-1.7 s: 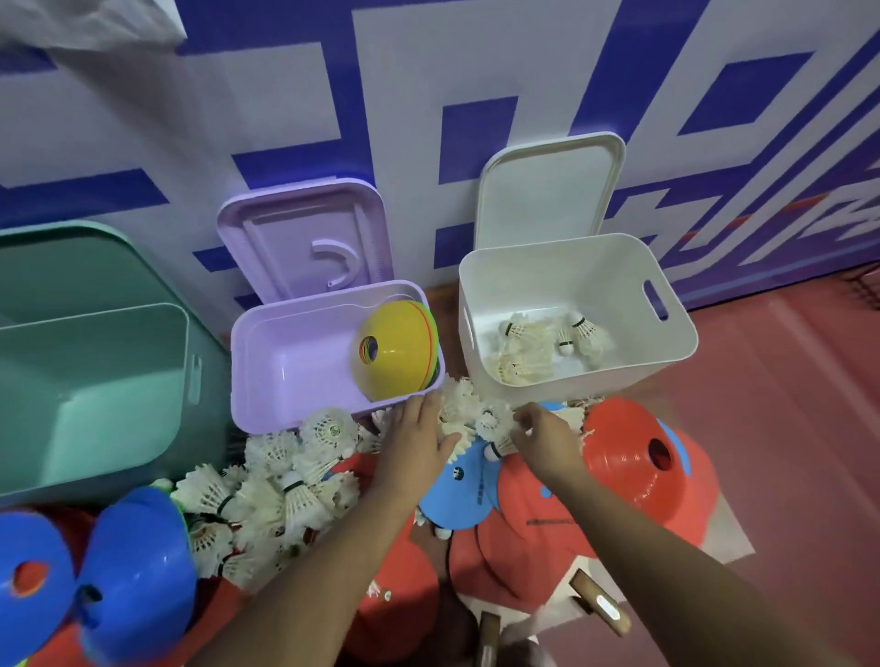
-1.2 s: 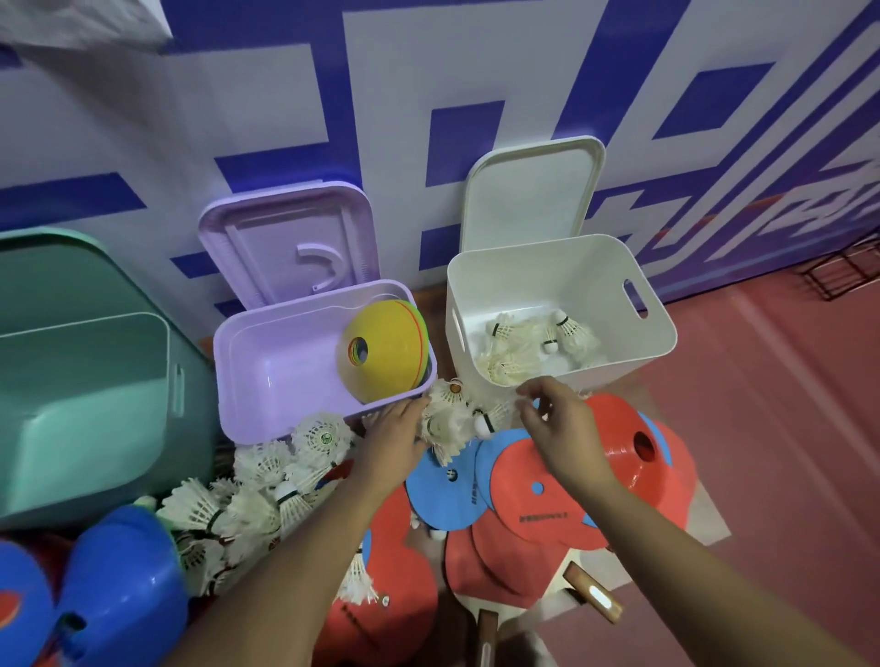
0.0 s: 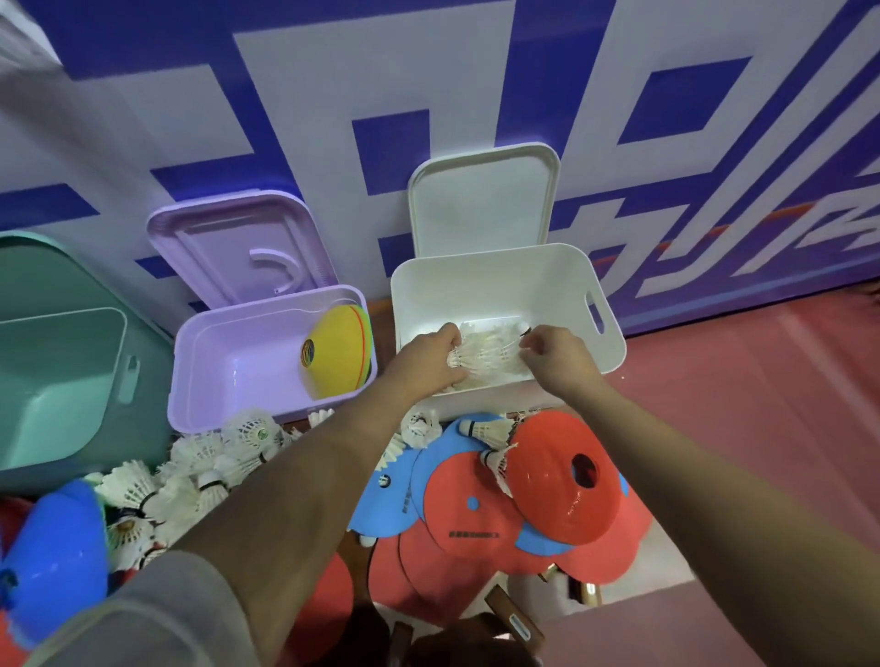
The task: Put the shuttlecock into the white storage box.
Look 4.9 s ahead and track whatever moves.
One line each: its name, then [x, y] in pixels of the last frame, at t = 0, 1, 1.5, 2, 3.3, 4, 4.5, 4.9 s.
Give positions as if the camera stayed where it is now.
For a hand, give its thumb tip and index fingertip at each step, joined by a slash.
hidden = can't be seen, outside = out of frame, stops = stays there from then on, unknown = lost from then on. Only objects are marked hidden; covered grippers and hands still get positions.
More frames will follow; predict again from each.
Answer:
bunch of white shuttlecocks: [488, 349] [470, 364] [470, 364] [470, 364] hidden hidden hidden hidden
stack of white shuttlecocks: hidden [238, 436] [238, 443] [232, 452] [103, 469] [129, 480] [154, 483] [158, 476]
white shuttlecock: hidden [368, 437] [372, 438] [273, 413] hidden hidden hidden hidden
white shuttlecock: hidden hidden hidden hidden hidden hidden [222, 489] [208, 450]
left hand: [464, 373]/[456, 347] [279, 488]/[262, 462] [230, 458]/[235, 455] [216, 459]/[211, 461] [87, 514]/[85, 477] [108, 527]/[102, 474] [108, 546]/[106, 496] [113, 537]/[113, 485]
right hand: [526, 351]/[523, 347] [365, 461]/[392, 435] [361, 468]/[397, 442] [264, 440]/[284, 408] [226, 498]/[235, 490] [100, 450]/[107, 438] [235, 504]/[245, 532] [234, 440]/[240, 457]

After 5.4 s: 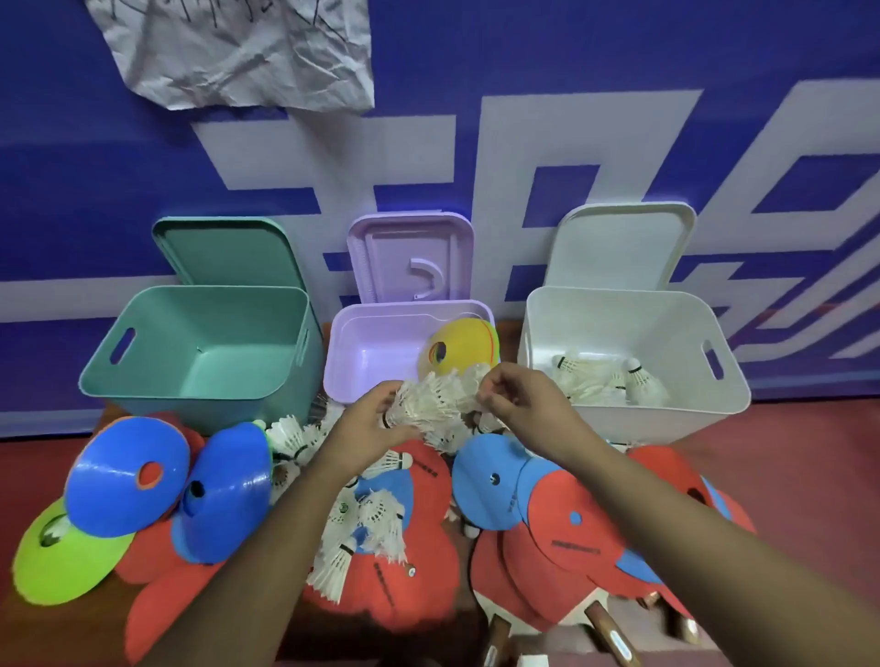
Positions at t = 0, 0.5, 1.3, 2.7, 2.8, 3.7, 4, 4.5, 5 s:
stack of white shuttlecocks: [436, 399] [605, 373] stops
stack of white shuttlecocks: hidden hidden [474, 424] [383, 409] [384, 412] [313, 441] [314, 443] [316, 447] [324, 444]
white shuttlecock: hidden hidden hidden [360, 499] [360, 499] [371, 506] [374, 505] [337, 423] hidden
left hand: [424, 431]/[416, 389] [604, 390]/[592, 356] [473, 430]/[472, 420] [357, 398]/[353, 380] [361, 412]/[365, 401] [316, 472]/[308, 441] [317, 478]/[309, 446] [308, 483]/[303, 457] [312, 491]/[316, 449]
right hand: [485, 397]/[485, 402] [679, 369]/[678, 370] [565, 433]/[568, 427] [419, 409]/[419, 423] [406, 408]/[404, 420] [384, 516]/[387, 514] [394, 496]/[403, 477] [369, 403]/[369, 418] [340, 430]/[339, 448]

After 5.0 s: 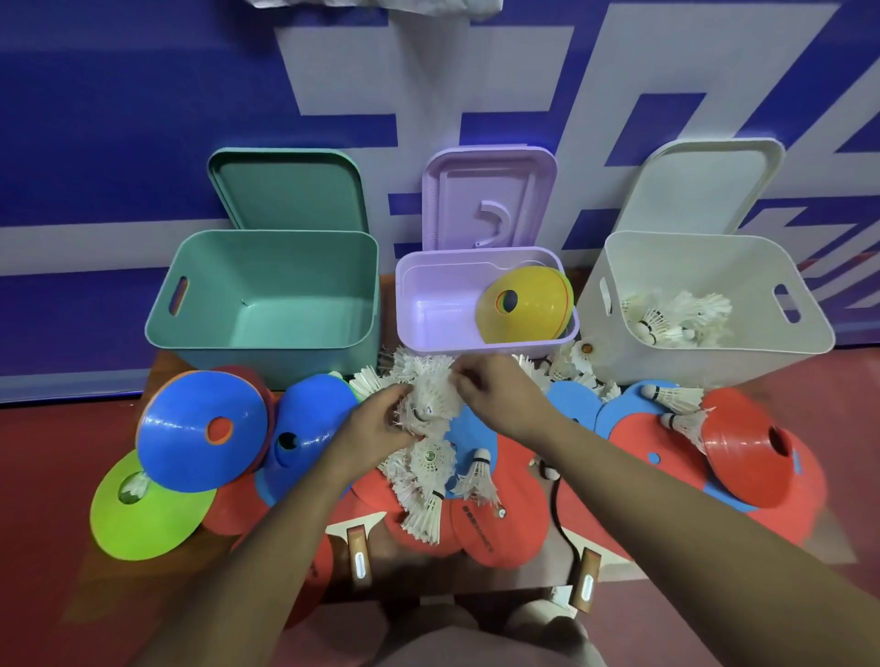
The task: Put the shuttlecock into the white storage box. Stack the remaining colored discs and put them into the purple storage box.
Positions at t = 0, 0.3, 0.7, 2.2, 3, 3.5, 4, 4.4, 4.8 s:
stack of white shuttlecocks: [429, 392] [438, 399] [431, 395] [638, 314] [673, 335] [678, 324] stops
red cone disc: [747, 447] [747, 447] [747, 447] [747, 447] [747, 447] [731, 438] [727, 437] [601, 466] [444, 483]
left hand: [419, 438]/[422, 396] [428, 447]/[425, 403] [428, 438]/[423, 399] [661, 343]/[665, 302] [710, 330]/[702, 313] [710, 443]/[714, 449] [710, 420]/[714, 425] [596, 466]/[590, 452] [406, 487]/[417, 470]
right hand: [458, 375]/[461, 393] [474, 375]/[474, 397] [483, 369]/[476, 391] [765, 286]/[752, 277] [775, 321]/[773, 309] [751, 452]/[765, 437] [774, 457]/[796, 466] [634, 489]/[649, 494] [492, 460]/[503, 462]

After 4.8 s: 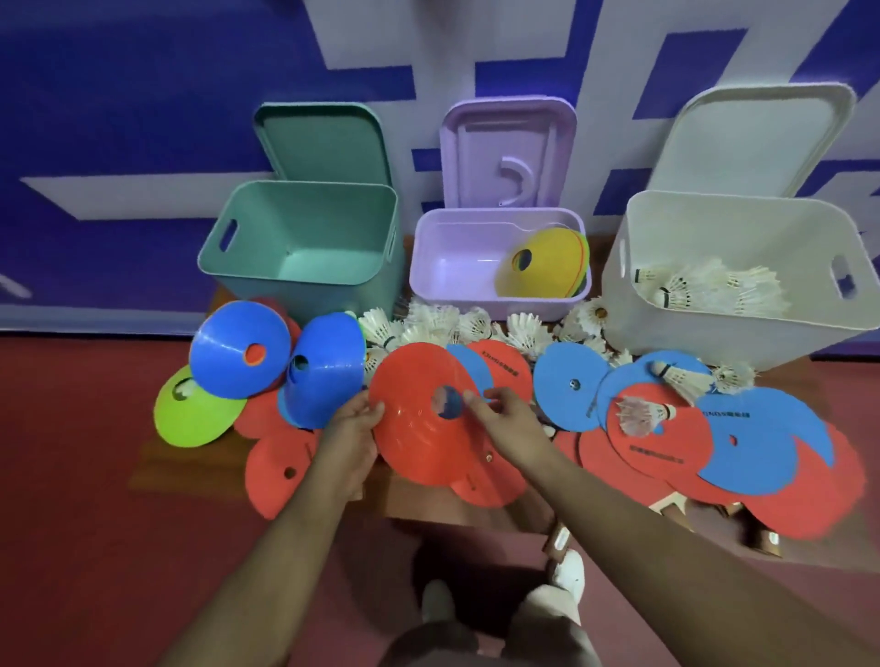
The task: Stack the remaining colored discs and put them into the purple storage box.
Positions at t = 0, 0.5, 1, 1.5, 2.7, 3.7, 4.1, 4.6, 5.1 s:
red cone disc: [426, 413] [342, 375] [334, 371] [346, 357] [127, 345] [107, 334] [104, 320] [110, 305] [114, 314]
blue cone disc: [325, 369] [325, 369] [325, 369] [347, 294] [83, 299] [88, 296] [83, 283] [114, 276] [124, 279]
nested blue and orange cone discs: [241, 349] [241, 349] [241, 349] [241, 349] [268, 338] [281, 343] [236, 306] [231, 330] [222, 340]
left hand: [387, 407]/[398, 393] [294, 391]/[297, 395] [305, 393]/[290, 371] [282, 383]/[285, 388] [68, 338]/[64, 334] [75, 324]/[62, 324] [74, 306]/[59, 306] [89, 295]/[99, 294] [104, 313]/[108, 301]
right hand: [465, 391]/[479, 398] [365, 376]/[373, 366] [337, 376]/[357, 366] [355, 355]/[359, 347] [207, 348]/[219, 346] [235, 372]/[234, 357] [162, 299]/[167, 280] [227, 321]/[218, 321] [215, 332]/[212, 339]

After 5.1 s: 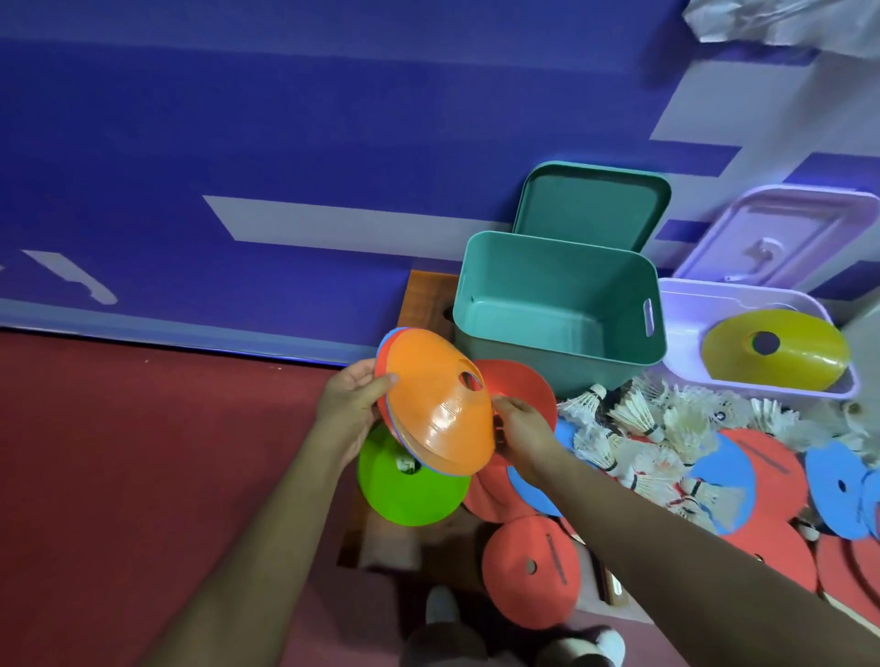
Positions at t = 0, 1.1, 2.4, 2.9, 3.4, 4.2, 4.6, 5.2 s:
red cone disc: [385, 378] [373, 389] [522, 363] hidden hidden hidden hidden hidden
blue cone disc: [389, 337] [370, 363] hidden hidden hidden hidden hidden hidden
nested blue and orange cone discs: [437, 400] [418, 411] [563, 441] [723, 352] [770, 354] [824, 357] stops
red cone disc: [520, 391] [499, 397] [572, 378] [740, 361] [782, 351] stops
flat blue disc: [839, 488] [839, 488] [839, 488] [839, 488] [839, 488] [839, 488] [841, 486] [833, 471]
left hand: [395, 381]/[399, 368] [385, 401]/[385, 389] [547, 367]/[550, 348] [734, 326]/[732, 322] [775, 314]/[758, 321] [771, 347]/[759, 339] [807, 461]/[808, 459] [849, 463]/[865, 458]
right hand: [487, 405]/[480, 412] [525, 435]/[519, 435] [640, 372]/[616, 393] [834, 359]/[817, 358] [871, 342]/outside [864, 382]/[859, 367] outside outside

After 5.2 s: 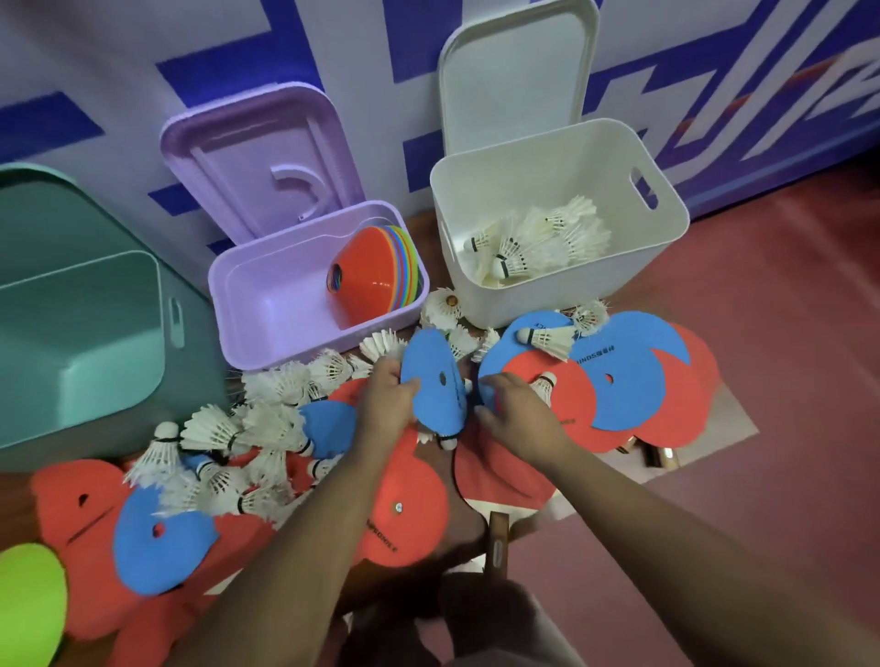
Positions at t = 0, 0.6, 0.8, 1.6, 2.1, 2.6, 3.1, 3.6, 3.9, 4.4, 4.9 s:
flat blue disc: [435, 381] [439, 402] [472, 414] [518, 398] [497, 383] [536, 404] [543, 409] [521, 408] [505, 419] [505, 426] [496, 419]
flat blue disc: [626, 369] [626, 369] [626, 369] [620, 367] [659, 329] [593, 387] [570, 395] [547, 396] [530, 406] [528, 417] [520, 411]
flat red disc: [677, 406] [677, 406] [677, 406] [677, 406] [677, 406] [677, 406] [663, 395] [695, 378] [713, 347] [631, 393] [651, 374]
flat red disc: [561, 399] [561, 399] [561, 399] [561, 399] [561, 399] [561, 399] [561, 399] [561, 399] [561, 399] [579, 407] [586, 381]
left hand: [414, 381]/[411, 376] [404, 403]/[404, 386] [456, 424]/[450, 390] [530, 398]/[510, 368] [516, 381]/[490, 360] [582, 378]/[556, 354] [565, 397]/[543, 369] [540, 398]/[513, 384] [518, 406]/[489, 392] [510, 416]/[492, 404] [499, 414]/[484, 404]
right hand: [481, 407]/[483, 384] [486, 413]/[485, 401] [551, 416]/[547, 419] [614, 375]/[648, 349] [675, 310]/[692, 299] [626, 369]/[619, 359] [659, 397]/[695, 370] [687, 360]/[703, 361] [707, 335]/[712, 340] [638, 383]/[642, 383] [635, 370]/[650, 367]

